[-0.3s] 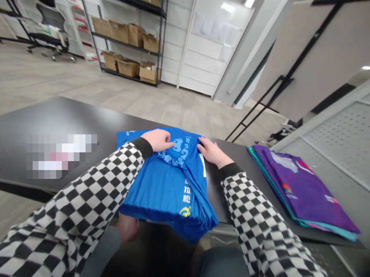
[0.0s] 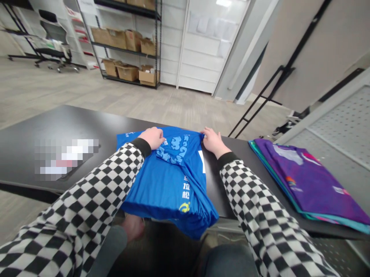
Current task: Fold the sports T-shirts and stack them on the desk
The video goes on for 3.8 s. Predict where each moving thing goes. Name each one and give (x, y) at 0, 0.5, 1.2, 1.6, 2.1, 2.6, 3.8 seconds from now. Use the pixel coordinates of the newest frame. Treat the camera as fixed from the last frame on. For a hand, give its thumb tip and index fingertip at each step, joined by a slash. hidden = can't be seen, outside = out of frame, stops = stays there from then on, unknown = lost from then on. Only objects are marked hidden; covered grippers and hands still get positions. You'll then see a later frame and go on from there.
left hand: (165, 139)/(161, 140) (158, 138)/(155, 139) (173, 144)/(169, 137) (172, 143)/(170, 134) (178, 144)/(179, 135) (213, 224)/(214, 214) (187, 232)/(176, 223)
right hand: (206, 138)/(199, 134) (203, 132)/(199, 132) (205, 136)/(199, 134) (205, 135)/(202, 137) (197, 133)/(199, 135) stops

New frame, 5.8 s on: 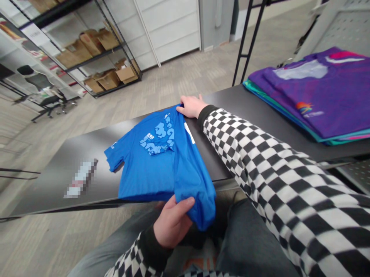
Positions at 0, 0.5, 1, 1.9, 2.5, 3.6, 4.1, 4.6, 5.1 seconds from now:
left hand: (193, 197)/(198, 191) (203, 228)/(202, 234) (138, 141)/(139, 146) (138, 137)/(134, 144) (139, 141)/(137, 145) (144, 141)/(145, 134) stops
right hand: (177, 108)/(181, 105) (177, 108)/(181, 105) (180, 101)/(181, 105) (175, 105)/(180, 103) (180, 102)/(179, 105) (175, 106)/(175, 106) (171, 96)/(174, 91) (171, 100)/(172, 99) (178, 98)/(176, 96)

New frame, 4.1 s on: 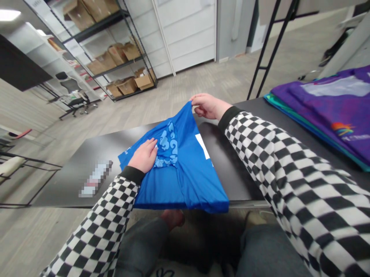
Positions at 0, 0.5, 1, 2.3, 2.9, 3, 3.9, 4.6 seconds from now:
left hand: (156, 148)/(158, 140) (156, 148)/(158, 140) (156, 147)/(158, 140) (161, 152)/(165, 142) (159, 152)/(164, 143) (159, 152)/(163, 143) (161, 149)/(165, 141) (154, 145)/(156, 141)
right hand: (188, 106)/(192, 102) (187, 110)/(188, 109) (194, 108)/(192, 106) (186, 125)/(191, 114) (195, 121)/(194, 119) (197, 120)/(196, 119) (185, 126)/(184, 113) (177, 145)/(184, 129)

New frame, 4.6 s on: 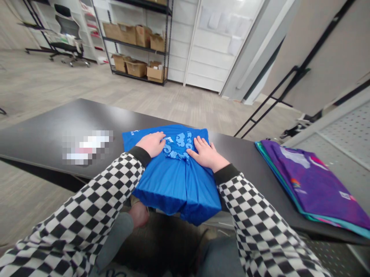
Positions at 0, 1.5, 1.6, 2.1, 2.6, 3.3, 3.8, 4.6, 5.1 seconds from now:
blue sports T-shirt: (178, 172) (177, 168) (177, 168) (174, 169) (177, 169) (177, 169) (174, 170) (174, 166) (174, 167)
left hand: (164, 140)/(165, 136) (171, 148)/(174, 140) (170, 146)/(173, 139) (176, 155)/(180, 148) (191, 208)/(182, 213) (190, 211)/(181, 210) (170, 250)/(160, 247) (140, 142)/(138, 135) (135, 140)/(135, 134)
right hand: (187, 149)/(193, 138) (198, 142)/(204, 134) (199, 142)/(204, 134) (199, 140)/(204, 134) (189, 150)/(190, 140) (189, 151)/(190, 140) (189, 151)/(190, 140) (191, 152)/(192, 140) (196, 156)/(198, 139)

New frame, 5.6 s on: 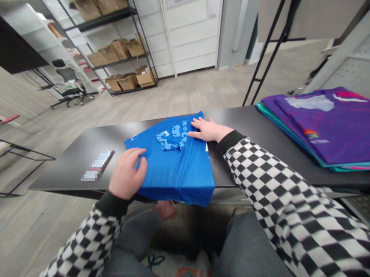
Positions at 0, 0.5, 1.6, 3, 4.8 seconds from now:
left hand: (145, 158)/(148, 151) (187, 195)/(185, 197) (201, 209)/(194, 224) (203, 206)/(213, 199) unknown

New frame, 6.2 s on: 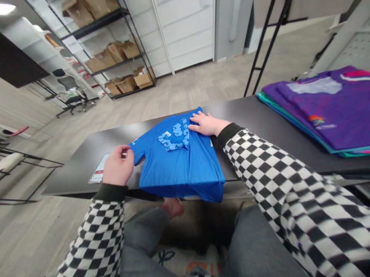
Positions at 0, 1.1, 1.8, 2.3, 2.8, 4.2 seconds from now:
blue sports T-shirt: (178, 156) (181, 156) (187, 158) (192, 159) stops
right hand: (188, 127)/(189, 121) (202, 101)/(202, 102) (191, 122)/(197, 122) (202, 125)/(207, 126) (201, 124)/(206, 126) (205, 126)/(206, 129)

